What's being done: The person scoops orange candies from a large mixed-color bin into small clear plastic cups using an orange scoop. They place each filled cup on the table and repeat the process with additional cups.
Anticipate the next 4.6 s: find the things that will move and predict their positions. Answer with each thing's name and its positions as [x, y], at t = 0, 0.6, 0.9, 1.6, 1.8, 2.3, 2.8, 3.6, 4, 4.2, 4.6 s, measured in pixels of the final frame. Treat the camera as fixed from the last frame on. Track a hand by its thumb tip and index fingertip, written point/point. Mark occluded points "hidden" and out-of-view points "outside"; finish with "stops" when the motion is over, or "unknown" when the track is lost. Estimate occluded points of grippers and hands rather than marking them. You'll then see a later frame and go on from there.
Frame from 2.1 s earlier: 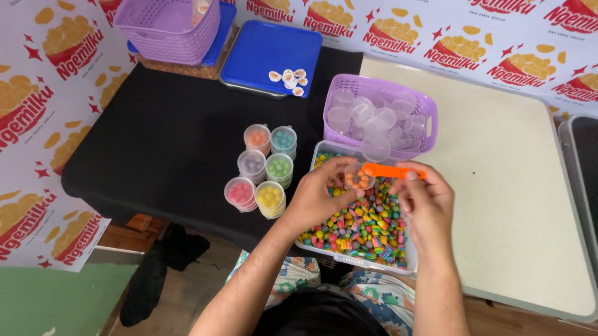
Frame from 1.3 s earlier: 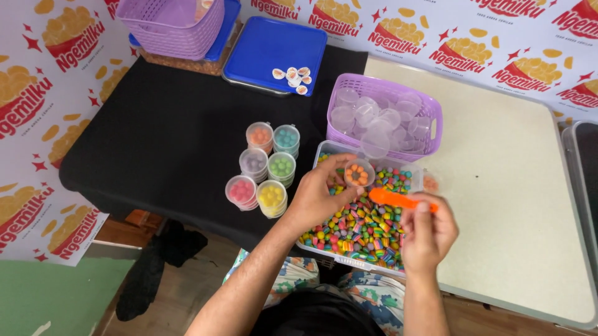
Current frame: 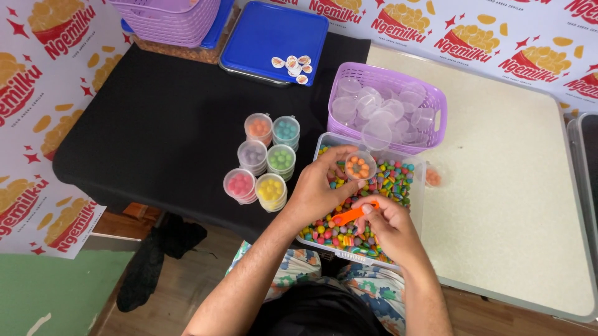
orange plastic scoop: [353, 215] [379, 199] [398, 205] [347, 210] [342, 211] [341, 206] [358, 205] [409, 175] [422, 214] [421, 214] [432, 208]
small clear lidded cup: [360, 167] [361, 167] [360, 166] [354, 160] [354, 160] [353, 162] [353, 163] [364, 175] [365, 172] [366, 172] [374, 192]
left hand: [363, 185]/[357, 148] [364, 186]/[358, 150] [364, 186]/[358, 148] [356, 176]/[347, 141] [357, 176]/[348, 140] [356, 176]/[347, 141] [358, 178]/[348, 142] [366, 192]/[363, 161] [367, 190]/[363, 159] [369, 190]/[365, 159] [378, 211]/[374, 176]
right hand: [364, 206]/[351, 206] [393, 197]/[379, 192] [413, 202]/[398, 199] [350, 208]/[339, 207] [345, 208]/[335, 212] [348, 199]/[341, 214] [369, 194]/[358, 194] [419, 176]/[408, 166] [435, 206]/[423, 204] [439, 208]/[438, 202] [394, 207]/[393, 197]

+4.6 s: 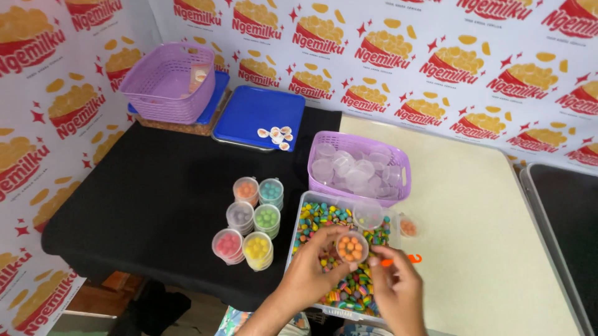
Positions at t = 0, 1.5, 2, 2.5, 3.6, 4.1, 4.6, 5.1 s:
small clear lidded cup: [351, 247] [363, 264] [362, 267] [364, 268] [363, 275] [363, 276] [369, 268] [414, 229]
left hand: [356, 266]/[349, 232] [358, 277]/[356, 247] [352, 273]/[352, 256] [356, 275]/[351, 258] [360, 284]/[361, 266] [359, 284]/[360, 267] [358, 279]/[366, 252] [338, 256]/[336, 231]
right hand: [372, 261]/[370, 252] [366, 270]/[364, 249] [362, 273]/[359, 254] [364, 276]/[376, 264] [368, 279]/[375, 268] [366, 280]/[376, 271] [371, 278]/[377, 276] [423, 239]/[424, 236]

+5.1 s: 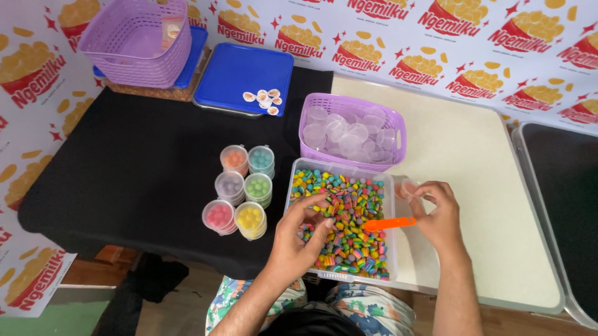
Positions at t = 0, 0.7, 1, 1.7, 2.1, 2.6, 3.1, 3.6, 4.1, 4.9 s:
orange plastic scoop: [390, 223] [390, 223] [390, 223] [390, 223] [390, 223] [390, 223] [390, 223] [392, 223] [388, 227] [320, 221]
small clear lidded cup: hidden hidden [352, 140] [342, 195] [328, 222] [356, 223] [353, 230] [311, 204] [292, 193] [288, 192]
left hand: [329, 221]/[326, 196] [335, 222]/[342, 223] [336, 224]/[339, 220] [338, 225]/[327, 186] [317, 227]/[324, 187] [354, 250]/[347, 200] [357, 252]/[358, 208] [322, 218]/[306, 181] [297, 204]/[280, 174] [296, 203]/[274, 173]
right hand: [413, 199]/[415, 196] [382, 157]/[381, 147] [337, 143]/[358, 132] [331, 214]/[350, 195] [345, 233]/[345, 206] [380, 211]/[376, 208] [380, 212]/[376, 208] [413, 223]/[414, 212] [400, 224]/[395, 218] [326, 216]/[317, 212]

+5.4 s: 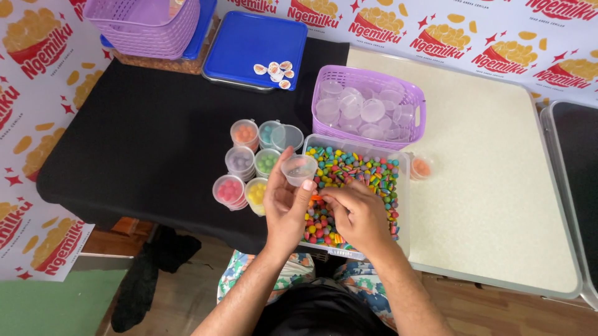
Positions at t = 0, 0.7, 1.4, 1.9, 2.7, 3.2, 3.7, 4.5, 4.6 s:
orange plastic scoop: [318, 197] [321, 198] [320, 199] [317, 202] [328, 202] [351, 199] [383, 190] [395, 193] [397, 193]
small clear lidded cup: [299, 169] [304, 171] [305, 171] [305, 171] [305, 170] [315, 171] [355, 194] stops
left hand: [309, 181]/[285, 147] [312, 183]/[292, 148] [313, 183]/[292, 149] [314, 183]/[293, 149] [315, 182]/[289, 145] [329, 187]/[305, 155] [360, 214]/[352, 175] stops
right hand: [332, 196]/[321, 192] [330, 191]/[320, 191] [329, 192]/[317, 190] [331, 197]/[311, 191] [339, 189]/[326, 192] [372, 184]/[360, 181] [408, 178]/[393, 175] [406, 186]/[399, 181] [408, 187]/[400, 181]

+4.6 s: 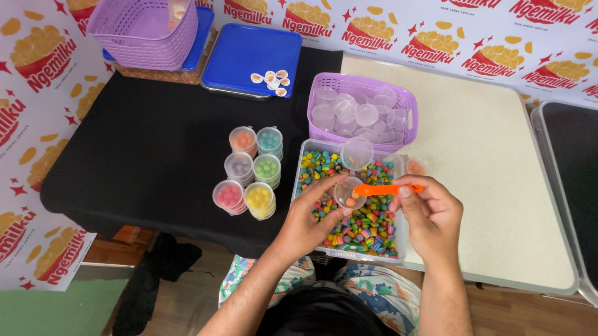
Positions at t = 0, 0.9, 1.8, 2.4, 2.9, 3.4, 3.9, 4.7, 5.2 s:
orange plastic scoop: [386, 189] [389, 194] [324, 185] [323, 190] [322, 182] [323, 186] [337, 183] [348, 167] [355, 172]
small clear lidded cup: [350, 193] [323, 175] [308, 164] [307, 163] [307, 162] [309, 163] [313, 165] [325, 171] [314, 164]
left hand: [351, 211]/[347, 173] [329, 192]/[310, 157] [316, 180]/[293, 149] [315, 178]/[293, 147] [315, 178]/[293, 148] [317, 179]/[295, 149] [318, 180]/[297, 149] [328, 186]/[317, 153] [316, 178]/[299, 146]
right hand: [400, 186]/[392, 180] [401, 190]/[395, 183] [332, 178]/[321, 177] [333, 181]/[324, 180] [325, 178]/[316, 176] [331, 179]/[319, 178] [350, 171]/[344, 170] [363, 164]/[351, 161] [371, 165]/[360, 164]

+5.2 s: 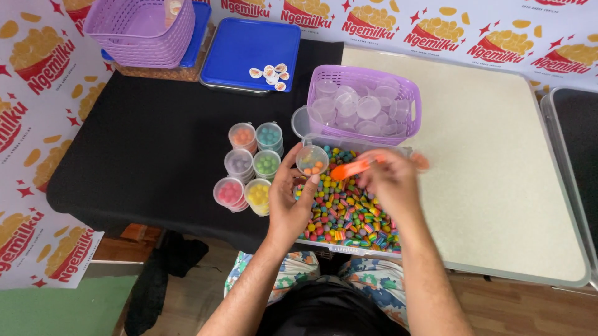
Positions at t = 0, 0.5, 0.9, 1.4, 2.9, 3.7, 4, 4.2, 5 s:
orange plastic scoop: [355, 168] [322, 185] [326, 184] [368, 177] [333, 193] [323, 196] [323, 196] [322, 196] [329, 189]
small clear lidded cup: [312, 161] [308, 159] [309, 158] [329, 171] [319, 163] [306, 160] stops
left hand: [314, 175]/[296, 143] [315, 176]/[294, 143] [315, 174]/[294, 143] [331, 185]/[319, 151] [322, 178]/[308, 144] [315, 176]/[291, 140] stops
right hand: [371, 160]/[359, 159] [327, 178]/[318, 178] [333, 179]/[325, 178] [384, 170]/[374, 169] [340, 187]/[331, 186] [332, 188]/[322, 188] [333, 187]/[323, 188] [330, 187]/[321, 189] [341, 183]/[331, 182]

